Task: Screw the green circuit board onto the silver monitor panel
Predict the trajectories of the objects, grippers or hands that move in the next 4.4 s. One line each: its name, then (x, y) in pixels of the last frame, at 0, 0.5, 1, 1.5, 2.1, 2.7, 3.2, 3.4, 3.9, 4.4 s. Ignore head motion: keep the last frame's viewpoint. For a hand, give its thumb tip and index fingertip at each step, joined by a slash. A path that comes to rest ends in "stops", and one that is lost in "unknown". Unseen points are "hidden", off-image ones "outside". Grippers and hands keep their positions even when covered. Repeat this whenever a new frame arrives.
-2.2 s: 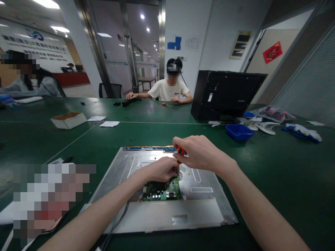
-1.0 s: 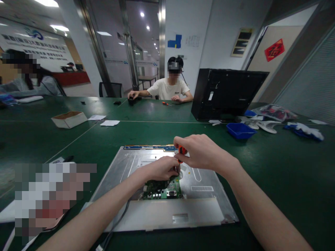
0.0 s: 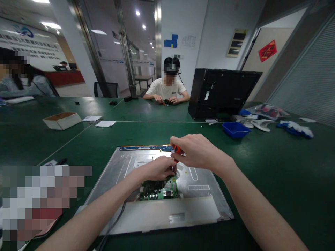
right hand: (175, 154)/(175, 149) (173, 154)/(175, 149) (173, 154)/(175, 149) (176, 155)/(175, 150) (174, 153)/(176, 148) (176, 153)/(176, 149) (175, 153)/(175, 149) (174, 152)/(176, 148) (173, 154)/(176, 147) (177, 149)/(181, 144)

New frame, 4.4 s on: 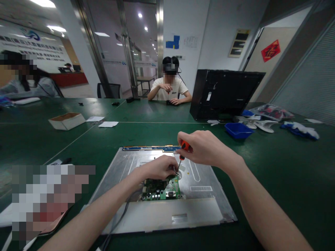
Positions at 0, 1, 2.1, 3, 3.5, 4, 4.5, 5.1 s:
orange and black screwdriver: (183, 153) (190, 147) (195, 151) (203, 159) (202, 160) (206, 159) (203, 170) (202, 172)
left hand: (174, 174)/(177, 174) (153, 157)/(155, 159) (179, 200)/(183, 201) (178, 200)/(182, 200) (178, 197)/(182, 200) stops
right hand: (180, 150)/(183, 145) (185, 145)/(191, 140) (192, 150)/(196, 143) (207, 150)/(210, 152) (206, 152)/(208, 154) (211, 150)/(211, 150) (205, 158)/(205, 158) (203, 162)/(204, 160)

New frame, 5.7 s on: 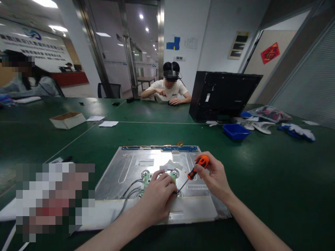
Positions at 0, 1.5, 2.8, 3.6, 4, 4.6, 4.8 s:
orange and black screwdriver: (194, 172) (181, 174) stops
right hand: (194, 166)/(196, 163) (178, 176)/(181, 172) (182, 176)/(182, 174) (184, 178)/(183, 175) (183, 180)/(184, 178) (183, 178)/(182, 175) (180, 178)/(182, 176)

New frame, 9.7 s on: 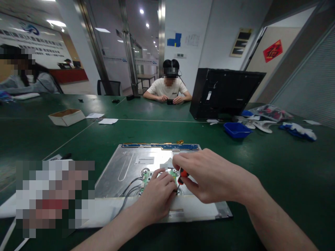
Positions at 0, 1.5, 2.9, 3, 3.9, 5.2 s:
right hand: (184, 178)/(182, 174) (178, 183)/(179, 180) (179, 178)/(179, 173) (183, 181)/(181, 177) (178, 179)/(179, 175) (173, 175)/(179, 174)

